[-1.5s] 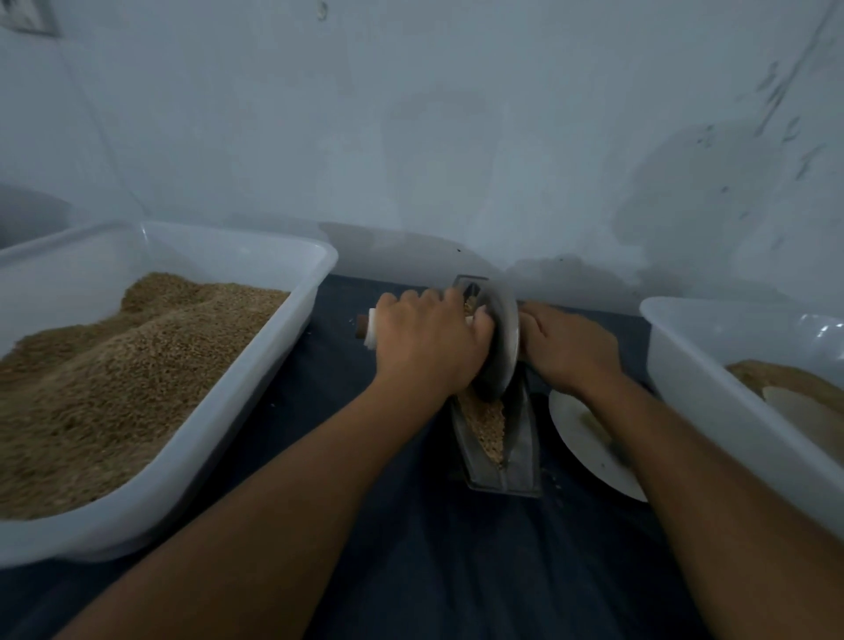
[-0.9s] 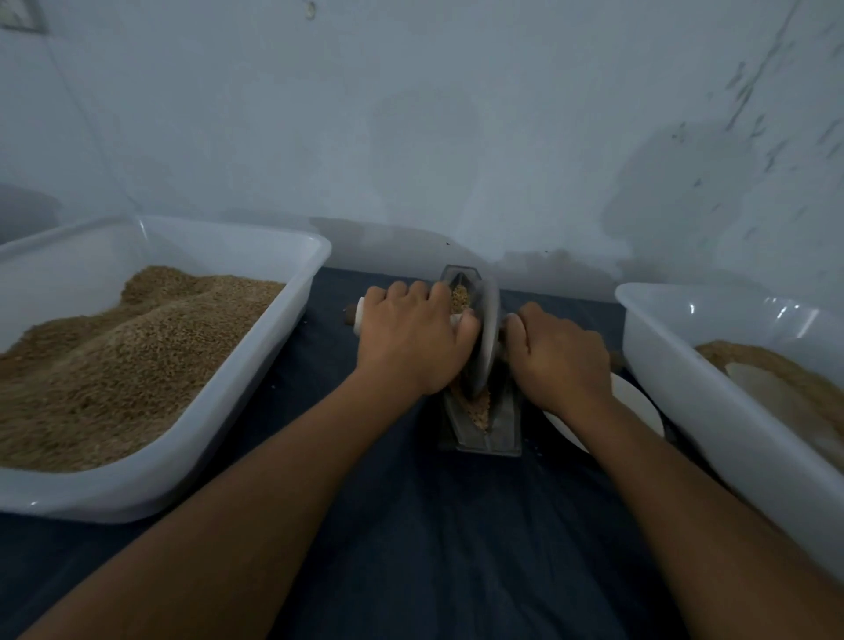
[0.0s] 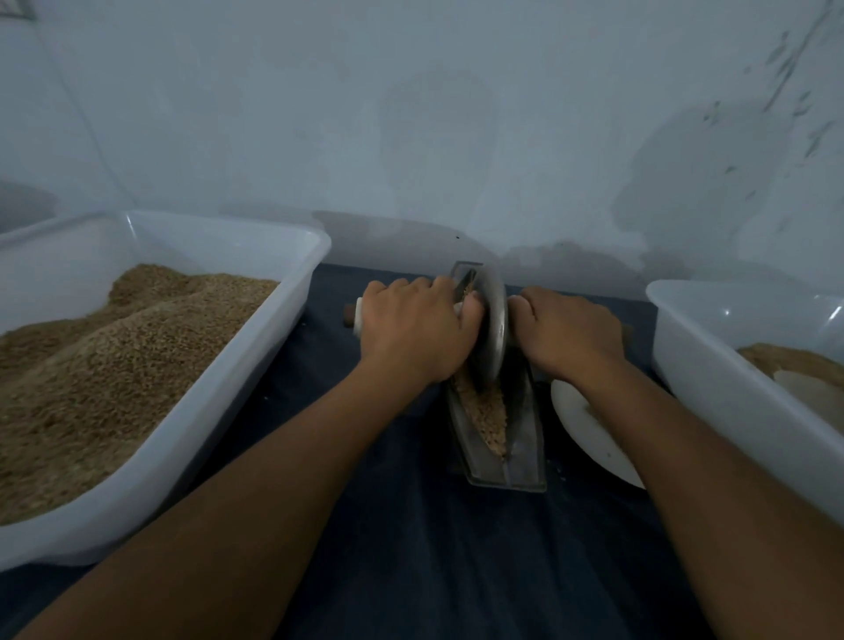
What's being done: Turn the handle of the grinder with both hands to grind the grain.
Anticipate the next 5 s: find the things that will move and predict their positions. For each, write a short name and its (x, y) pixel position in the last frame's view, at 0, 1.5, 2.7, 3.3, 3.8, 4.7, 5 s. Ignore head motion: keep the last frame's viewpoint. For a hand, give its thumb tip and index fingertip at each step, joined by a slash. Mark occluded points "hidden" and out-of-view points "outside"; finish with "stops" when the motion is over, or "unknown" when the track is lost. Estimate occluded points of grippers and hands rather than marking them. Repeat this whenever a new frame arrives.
metal grinding wheel with axle handles: (492, 326) (498, 305) (501, 332) (502, 346) (492, 333) (493, 305) (496, 297)
left hand: (478, 291)/(446, 310) (480, 264)/(452, 301) (492, 302)/(451, 308) (494, 321)/(451, 322) (481, 305)/(439, 318) (478, 266)/(441, 299) (479, 257)/(443, 293)
right hand: (518, 290)/(530, 323) (517, 282)/(527, 312) (528, 306)/(543, 334) (534, 325)/(548, 343) (516, 304)/(536, 331) (514, 277)/(525, 307) (512, 273)/(517, 300)

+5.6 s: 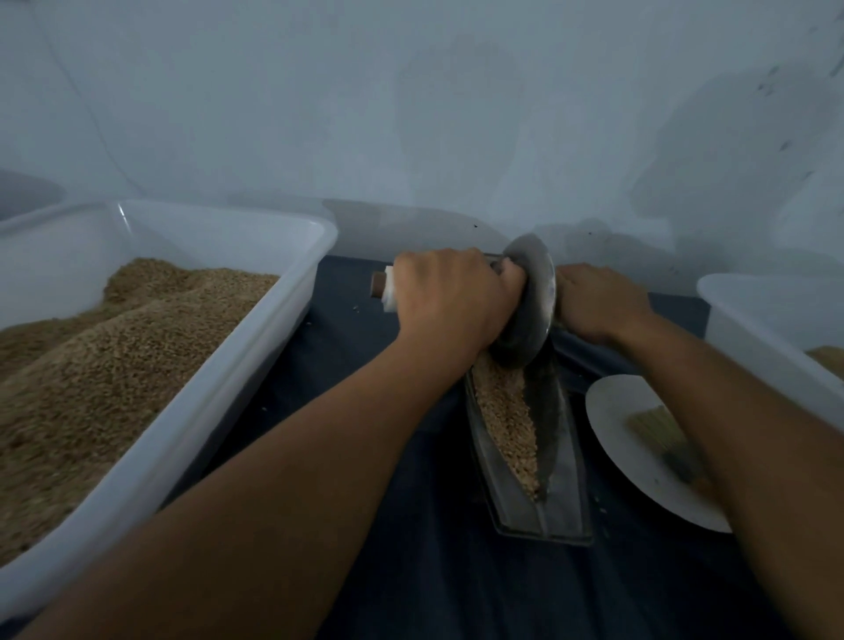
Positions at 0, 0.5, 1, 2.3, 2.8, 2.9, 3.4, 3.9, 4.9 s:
metal grinding wheel with axle handles: (529, 300) (527, 313) (530, 332) (516, 334) (518, 317) (517, 313) (517, 299) (518, 293) (526, 304)
left hand: (506, 253)/(471, 290) (511, 273)/(468, 292) (522, 294)/(474, 303) (508, 293)/(467, 310) (506, 275)/(464, 298) (508, 271)/(466, 295) (503, 257)/(462, 287) (502, 250)/(458, 282) (512, 258)/(471, 296)
right hand: (548, 280)/(550, 302) (553, 281)/(553, 301) (563, 301)/(573, 329) (549, 299)/(573, 334) (545, 284)/(568, 315) (545, 282)/(568, 313) (539, 267)/(558, 311) (530, 262)/(551, 305) (549, 278)/(561, 315)

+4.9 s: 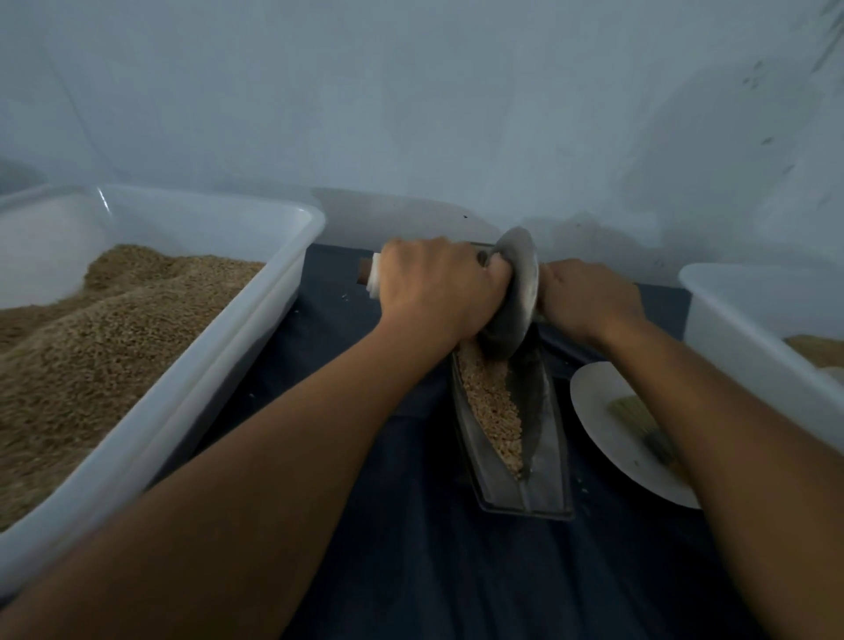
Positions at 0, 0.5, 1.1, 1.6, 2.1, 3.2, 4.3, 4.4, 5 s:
metal grinding wheel with axle handles: (514, 292) (505, 317) (507, 328) (513, 320) (518, 344) (510, 319) (500, 292) (498, 294) (516, 327)
left hand: (500, 246)/(459, 284) (493, 272)/(456, 297) (502, 286)/(450, 303) (506, 255)/(434, 294) (504, 279)/(444, 319) (491, 270)/(452, 276) (480, 245)/(447, 255) (477, 251)/(442, 259) (495, 282)/(455, 282)
right hand: (536, 266)/(548, 304) (540, 280)/(552, 317) (541, 289)/(562, 334) (540, 268)/(561, 332) (538, 283)/(568, 346) (533, 274)/(553, 309) (512, 249)/(520, 278) (509, 249)/(519, 278) (549, 292)/(551, 328)

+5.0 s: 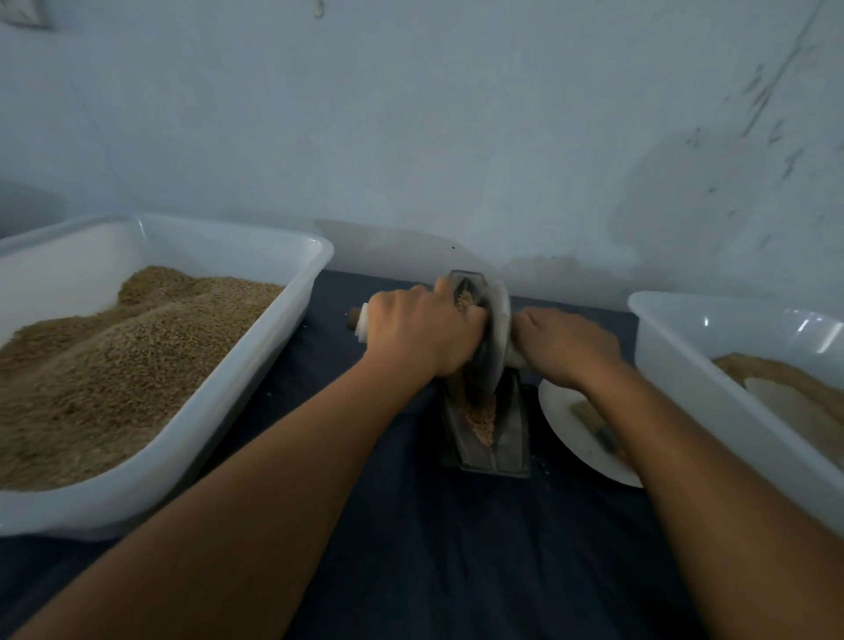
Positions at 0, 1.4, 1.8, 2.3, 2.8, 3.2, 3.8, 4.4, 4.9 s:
metal grinding wheel with axle handles: (492, 340) (491, 313) (482, 304) (489, 330) (489, 351) (487, 341) (490, 307) (487, 316) (486, 338)
left hand: (475, 303)/(442, 303) (472, 270)/(444, 275) (460, 265)/(435, 283) (470, 291)/(443, 303) (476, 318)/(441, 327) (475, 305)/(443, 318) (471, 267)/(448, 280) (472, 278)/(445, 302) (474, 307)/(443, 322)
right hand: (518, 311)/(522, 343) (503, 288)/(508, 309) (496, 275)/(504, 299) (508, 296)/(511, 322) (515, 320)/(531, 354) (512, 309)/(530, 336) (501, 283)/(508, 305) (504, 282)/(511, 311) (513, 307)/(528, 337)

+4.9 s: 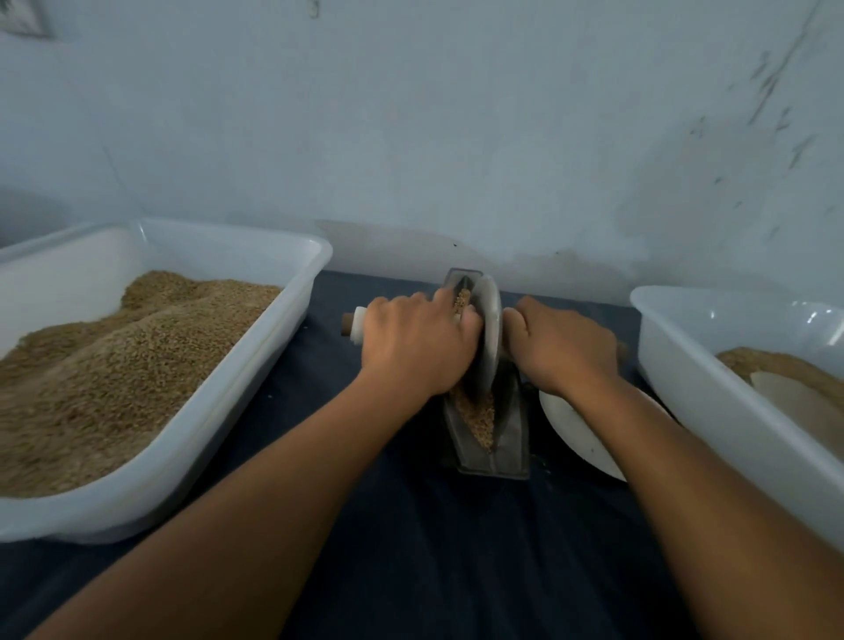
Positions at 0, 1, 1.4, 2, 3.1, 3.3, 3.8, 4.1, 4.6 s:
metal grinding wheel with axle handles: (485, 337) (484, 334) (486, 316) (490, 303) (481, 346) (488, 356) (487, 341) (482, 325) (484, 305)
left hand: (472, 305)/(442, 321) (472, 300)/(441, 318) (470, 278)/(444, 299) (470, 264)/(448, 289) (467, 315)/(436, 336) (474, 320)/(440, 342) (476, 307)/(443, 332) (466, 290)/(439, 313) (465, 268)/(442, 291)
right hand: (512, 304)/(528, 335) (507, 301)/(525, 329) (505, 283)/(521, 312) (505, 279)/(508, 302) (509, 317)/(525, 347) (516, 329)/(532, 358) (512, 314)/(525, 337) (503, 291)/(516, 309) (499, 273)/(510, 296)

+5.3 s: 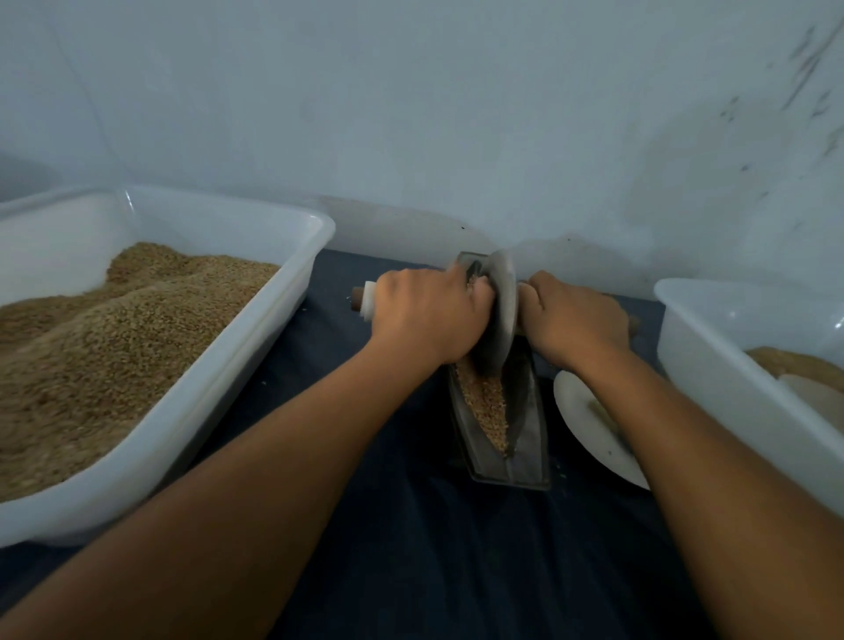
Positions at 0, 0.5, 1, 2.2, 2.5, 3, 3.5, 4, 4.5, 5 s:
metal grinding wheel with axle handles: (498, 313) (510, 345) (501, 336) (496, 298) (493, 308) (502, 334) (505, 347) (494, 316) (493, 299) (490, 305)
left hand: (483, 274)/(453, 295) (498, 306)/(458, 322) (495, 299)/(457, 309) (485, 254)/(456, 277) (486, 267)/(455, 288) (500, 297)/(463, 312) (505, 308)/(477, 303) (490, 272)/(465, 287) (484, 252)/(458, 277) (481, 265)/(454, 288)
right hand: (525, 278)/(537, 307) (539, 321)/(553, 356) (530, 307)/(529, 323) (521, 261)/(518, 283) (521, 271)/(523, 298) (530, 302)/(520, 321) (539, 313)/(526, 335) (519, 282)/(518, 305) (517, 260)/(518, 285) (519, 269)/(520, 298)

